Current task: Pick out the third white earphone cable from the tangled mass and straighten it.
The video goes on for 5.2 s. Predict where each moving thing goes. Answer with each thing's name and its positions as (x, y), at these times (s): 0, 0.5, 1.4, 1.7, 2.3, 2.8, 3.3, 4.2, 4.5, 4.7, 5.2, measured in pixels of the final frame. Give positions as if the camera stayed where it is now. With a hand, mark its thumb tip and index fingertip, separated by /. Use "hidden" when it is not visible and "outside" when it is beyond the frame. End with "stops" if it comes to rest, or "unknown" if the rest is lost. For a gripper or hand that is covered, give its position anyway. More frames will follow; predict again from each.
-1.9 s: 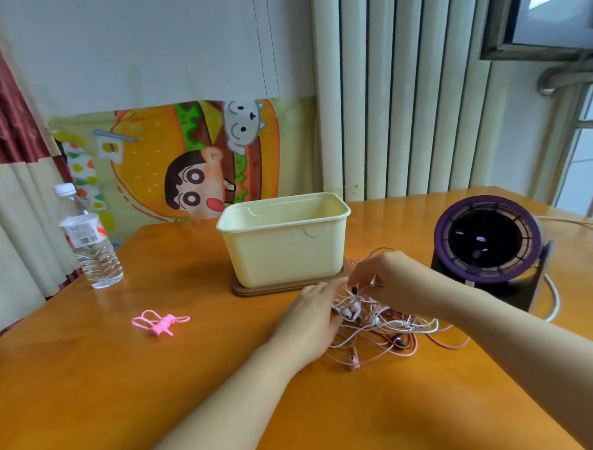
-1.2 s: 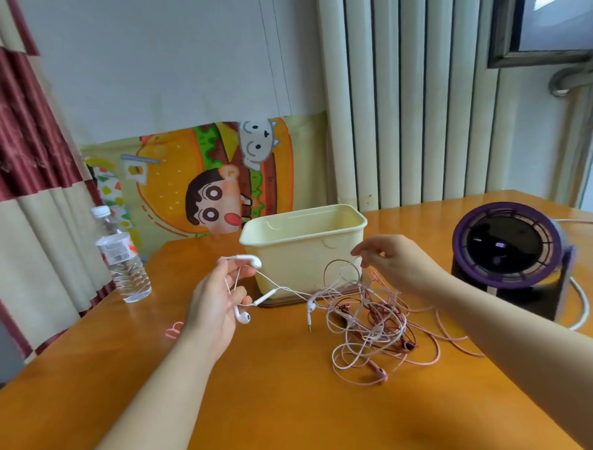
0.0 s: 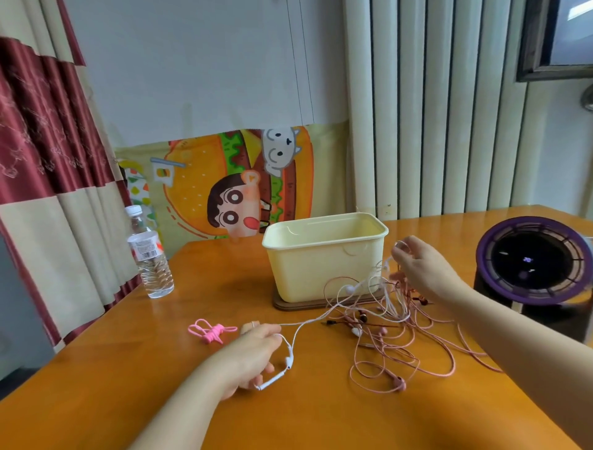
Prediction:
white earphone cable: (385, 292) (373, 303) (356, 295) (352, 286) (375, 247) (370, 241) (286, 274) (298, 261) (313, 247) (332, 236) (330, 188)
tangle of pink and red earphones: (394, 334) (393, 335) (390, 336) (394, 333) (403, 329) (405, 330) (391, 342) (394, 340) (398, 331) (399, 332) (421, 329)
left hand: (277, 330)/(284, 322) (288, 318)/(304, 311) (319, 293)/(332, 292) (295, 288)/(301, 276) (309, 292)/(319, 277) (337, 250)/(344, 250) (259, 204)/(272, 210) (231, 192)/(245, 208) (248, 207)/(252, 231) (289, 245)/(278, 270) (249, 211)/(282, 228)
right hand: (391, 243)/(390, 249) (378, 267)/(365, 268) (384, 293)/(386, 283) (405, 256)/(392, 258) (376, 177)/(366, 180) (408, 186)/(393, 194) (404, 268)/(398, 265) (354, 269)/(354, 280) (374, 232)/(372, 244) (390, 201)/(384, 213) (413, 150)/(392, 170)

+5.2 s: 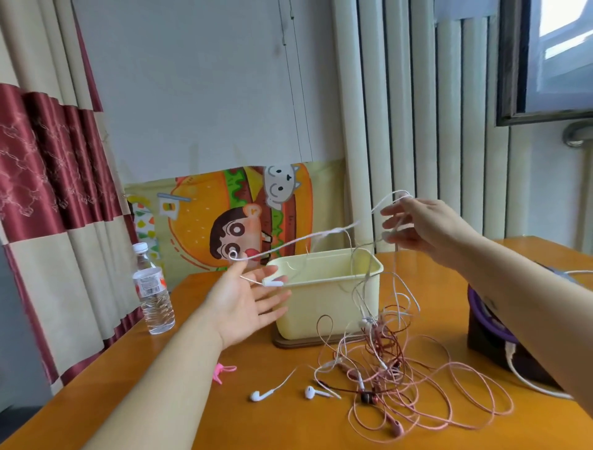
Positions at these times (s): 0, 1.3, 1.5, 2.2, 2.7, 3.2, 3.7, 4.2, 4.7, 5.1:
white earphone cable: (324, 234) (273, 261) (256, 270) (268, 223) (209, 403) (233, 319) (210, 332) (205, 301) (221, 346) (187, 377)
left hand: (249, 254)/(280, 271) (241, 188)/(251, 196) (171, 201)/(182, 209) (211, 243)/(222, 255) (208, 275)/(211, 280) (174, 255)/(178, 255) (143, 275)/(148, 289) (142, 300)/(145, 315) (200, 280)/(221, 278) (229, 289)/(242, 315)
right hand: (400, 198)/(381, 216) (304, 332)/(293, 332) (351, 310)/(350, 323) (292, 200)/(289, 219) (233, 347)/(222, 328) (280, 238)/(275, 250) (304, 257)/(307, 265) (318, 240)/(296, 279) (252, 376)/(259, 382) (233, 335)/(203, 284)

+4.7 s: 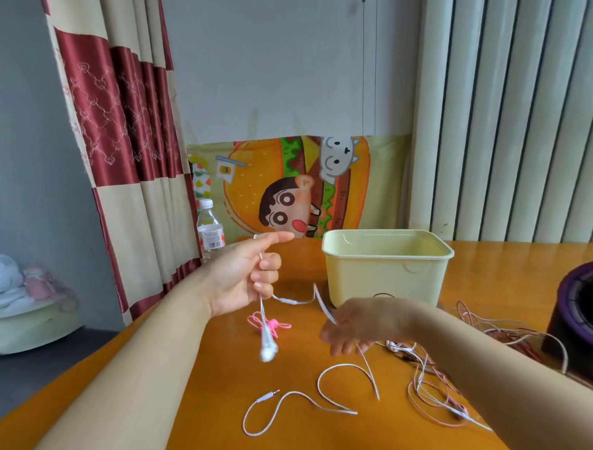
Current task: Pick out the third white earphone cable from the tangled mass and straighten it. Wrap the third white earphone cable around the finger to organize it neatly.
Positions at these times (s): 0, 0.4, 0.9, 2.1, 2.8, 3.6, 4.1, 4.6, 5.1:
white earphone cable: (292, 302) (273, 322) (306, 223) (313, 299) (282, 280) (286, 285) (290, 289) (288, 293) (318, 305)
left hand: (279, 236)/(297, 238) (320, 247)/(330, 273) (287, 221)/(293, 229) (314, 275)/(333, 286) (270, 257)/(283, 249) (279, 267)/(290, 257) (289, 266)/(295, 270) (285, 271)/(297, 264) (324, 284)/(340, 299)
right hand: (319, 334)/(321, 341) (312, 292)/(284, 240) (337, 228)/(325, 236) (301, 263)/(317, 282) (294, 296)/(313, 318) (309, 311)/(304, 325) (312, 309)/(305, 322) (310, 301)/(309, 316) (325, 245)/(327, 263)

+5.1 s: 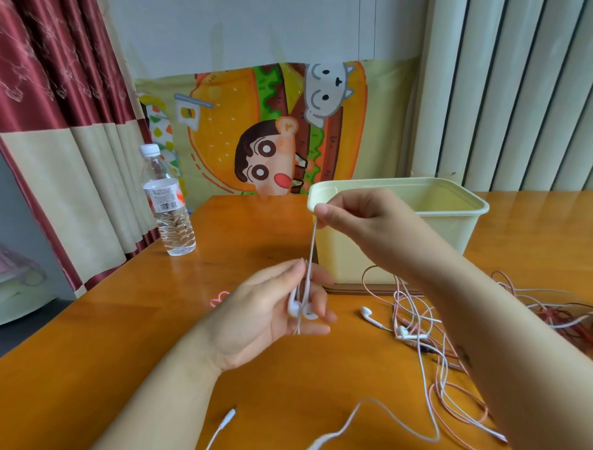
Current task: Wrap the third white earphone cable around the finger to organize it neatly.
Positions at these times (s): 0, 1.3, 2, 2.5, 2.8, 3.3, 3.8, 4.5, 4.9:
white earphone cable: (302, 292) (264, 263) (295, 295) (244, 256) (279, 283) (271, 273) (254, 264) (262, 273) (264, 276)
left hand: (310, 260)/(335, 282) (253, 228)/(280, 219) (299, 253)/(328, 279) (221, 218)/(254, 210) (281, 247)/(313, 259) (260, 231)/(287, 241) (245, 228)/(269, 229) (254, 234)/(283, 239) (257, 234)/(287, 241)
right hand: (311, 201)/(314, 228) (283, 272)/(294, 300) (293, 229)/(307, 256) (270, 289)/(269, 311) (281, 267)/(297, 291) (282, 249)/(297, 279) (270, 287)/(274, 315) (280, 284)/(260, 297) (279, 264)/(269, 298)

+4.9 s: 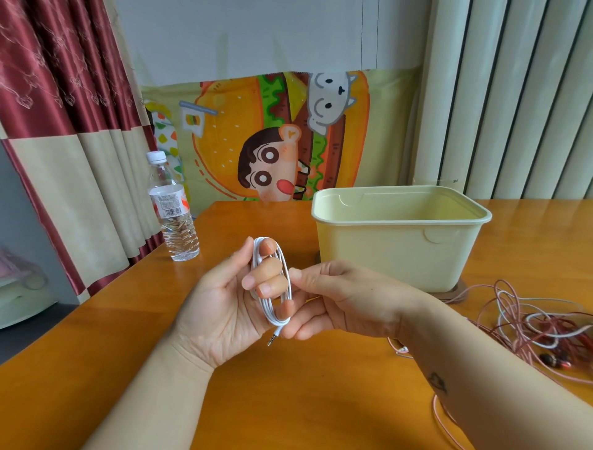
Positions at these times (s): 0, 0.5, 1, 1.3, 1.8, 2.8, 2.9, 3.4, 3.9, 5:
white earphone cable: (271, 283) (278, 278) (300, 267) (285, 264) (286, 268) (259, 284) (257, 289) (252, 286) (256, 285) (312, 283)
left hand: (263, 241)/(293, 249) (263, 239)/(287, 250) (275, 257)/(294, 277) (262, 248)/(275, 238) (266, 254)/(284, 265) (230, 252)/(235, 268) (224, 243)/(234, 267) (229, 231)/(245, 265) (227, 247)/(241, 264) (332, 291)/(317, 253)
right hand: (285, 272)/(276, 305) (291, 286)/(290, 291) (315, 259)/(314, 266) (303, 258)/(303, 266) (296, 257)/(294, 264) (273, 289)/(267, 293) (266, 299)/(264, 299) (247, 299)/(251, 298) (261, 291)/(278, 306) (310, 261)/(323, 275)

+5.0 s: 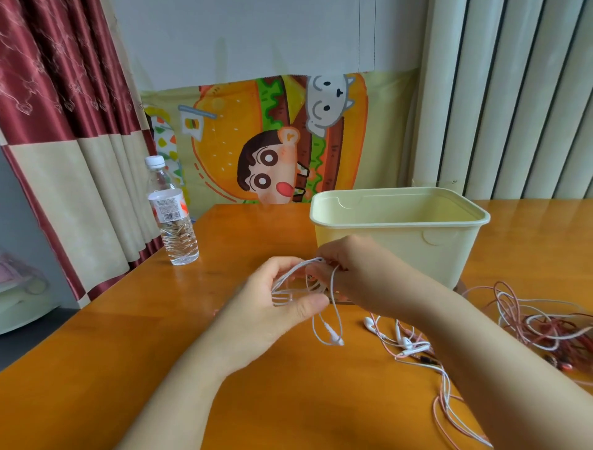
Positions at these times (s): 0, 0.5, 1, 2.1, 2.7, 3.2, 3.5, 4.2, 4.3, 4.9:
white earphone cable: (310, 288) (299, 295) (310, 301) (290, 283) (295, 286) (293, 292) (300, 295) (312, 314) (311, 320) (312, 325)
left hand: (329, 295)/(315, 257) (296, 279)/(311, 286) (322, 297)/(334, 302) (269, 257)/(274, 280) (274, 261)/(281, 285) (281, 278)/(294, 279) (289, 290)/(307, 292) (337, 306)/(354, 303) (336, 321)/(352, 327) (324, 311)/(320, 333)
right hand: (308, 265)/(321, 279) (303, 273)/(319, 288) (311, 275)/(321, 289) (301, 288)/(294, 283) (307, 282)/(294, 281) (315, 271)/(300, 272) (318, 258)/(302, 265) (313, 276)/(290, 285) (309, 282)/(290, 294) (321, 284)/(304, 295)

